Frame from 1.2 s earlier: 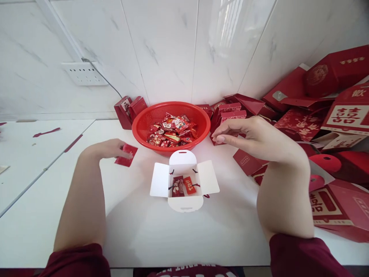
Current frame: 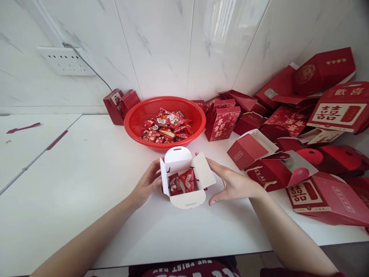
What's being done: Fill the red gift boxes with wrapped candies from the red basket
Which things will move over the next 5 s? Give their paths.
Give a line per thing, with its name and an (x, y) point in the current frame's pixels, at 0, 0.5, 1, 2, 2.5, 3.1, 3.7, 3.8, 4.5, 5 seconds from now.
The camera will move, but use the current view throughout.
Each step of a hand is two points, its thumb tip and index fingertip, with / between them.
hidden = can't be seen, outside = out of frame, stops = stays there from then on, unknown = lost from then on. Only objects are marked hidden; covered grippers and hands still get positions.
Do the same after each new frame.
red gift box with double-happiness label and cord: (184, 181) (179, 180) (167, 181) (77, 121) (78, 110) stops
dark red handle strap: (57, 139) (57, 139) (57, 139) (57, 139) (57, 139) (57, 139) (57, 139) (57, 139) (98, 155) (134, 164)
left hand: (165, 179)/(168, 160) (167, 184)/(177, 177) (167, 197)/(177, 176) (88, 122)/(82, 115) (90, 109)/(83, 106) (53, 145)/(57, 139) (35, 173)/(28, 171) (35, 171)/(29, 169) (88, 163)/(85, 162) (166, 211)/(156, 192)
right hand: (210, 205)/(196, 158) (190, 178)/(190, 166) (183, 189)/(178, 167) (178, 191)/(173, 189) (176, 193)/(173, 192) (178, 193)/(173, 195) (178, 196)/(173, 201) (178, 197)/(172, 202) (177, 195)/(171, 199) (163, 204)/(154, 202)

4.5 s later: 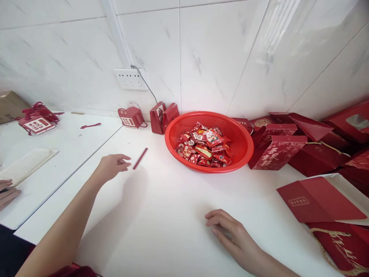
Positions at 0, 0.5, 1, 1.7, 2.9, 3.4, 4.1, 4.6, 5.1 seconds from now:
dark red handle strap: (140, 158) (179, 184) (182, 178) (222, 209) (256, 214) (272, 199) (275, 203) (285, 210) (281, 207)
left hand: (131, 164)/(129, 163) (212, 255)/(195, 220) (182, 178)/(179, 171) (226, 198)/(224, 194) (249, 183)/(245, 186) (242, 186)/(247, 186) (238, 182)/(239, 187) (241, 189)/(249, 193) (240, 188)/(247, 193)
right hand: (215, 227)/(207, 229) (209, 245)/(197, 236) (206, 212)/(206, 209) (252, 199)/(246, 193) (257, 189)/(244, 182) (259, 191)/(260, 186) (260, 197)/(264, 200) (260, 201)/(267, 203) (256, 200)/(263, 198)

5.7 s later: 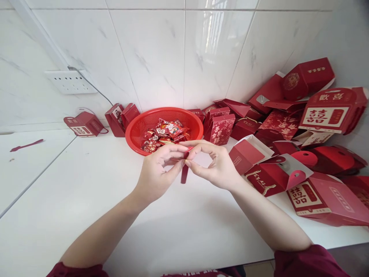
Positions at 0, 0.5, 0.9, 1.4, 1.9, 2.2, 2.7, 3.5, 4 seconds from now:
dark red handle strap: (185, 169) (190, 177) (186, 177) (187, 178) (183, 171) (183, 174) (182, 172) (170, 197) hidden
left hand: (187, 161)/(187, 150) (188, 161)/(187, 149) (187, 157)/(190, 148) (185, 157)/(187, 159) (182, 158)/(186, 154) (183, 156)/(187, 151) (183, 159)/(186, 152) (173, 185)/(170, 178) unknown
right hand: (186, 164)/(190, 163) (189, 159)/(188, 157) (189, 160)/(186, 160) (189, 169)/(179, 169) (190, 162)/(186, 159) (189, 160)/(187, 157) (188, 160)/(186, 158) (172, 182)/(169, 184) (164, 198)/(163, 201)

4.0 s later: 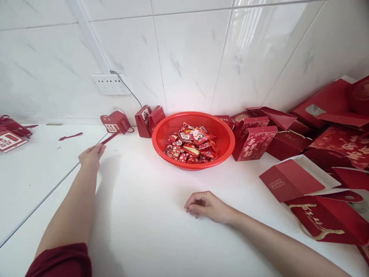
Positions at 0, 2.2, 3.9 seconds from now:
plain red gift box with white interior: (296, 178) (294, 178) (220, 206)
right hand: (188, 210)/(186, 213) (291, 162)/(285, 157) (239, 219)/(243, 234)

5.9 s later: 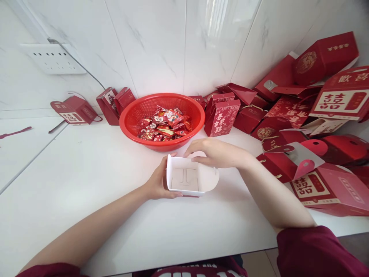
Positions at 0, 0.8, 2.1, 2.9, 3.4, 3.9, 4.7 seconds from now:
plain red gift box with white interior: (187, 176) (176, 186) (183, 183) (177, 174) (177, 173) (176, 172) (173, 169)
left hand: (182, 198)/(177, 155) (166, 206)/(182, 175) (181, 205)/(184, 166) (176, 191)/(163, 149) (177, 192)/(172, 158) (175, 192)/(174, 155) (173, 187)/(172, 153)
right hand: (195, 158)/(187, 162) (192, 199)/(177, 188) (176, 210)/(163, 182) (187, 152)/(176, 157) (189, 144)/(179, 160) (189, 146)/(177, 158) (197, 129)/(193, 129)

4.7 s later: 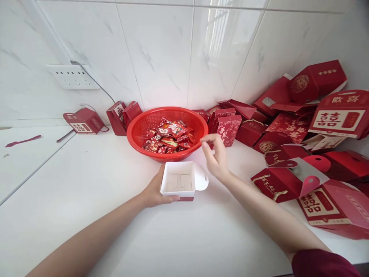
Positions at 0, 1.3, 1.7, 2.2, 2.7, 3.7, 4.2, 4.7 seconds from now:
plain red gift box with white interior: (179, 181) (180, 180) (180, 180) (180, 180) (181, 182) (182, 181) (181, 181) (184, 188)
red and white wrapped candy: hidden (192, 127) (192, 126) (188, 135) (179, 181) (175, 185) (174, 185) (176, 188)
right hand: (203, 142)/(199, 142) (198, 123)/(195, 124) (191, 133)/(188, 125) (187, 143)/(183, 129) (176, 170)/(181, 177) (188, 136)/(183, 139) (182, 138)/(183, 135) (192, 155)/(178, 138)

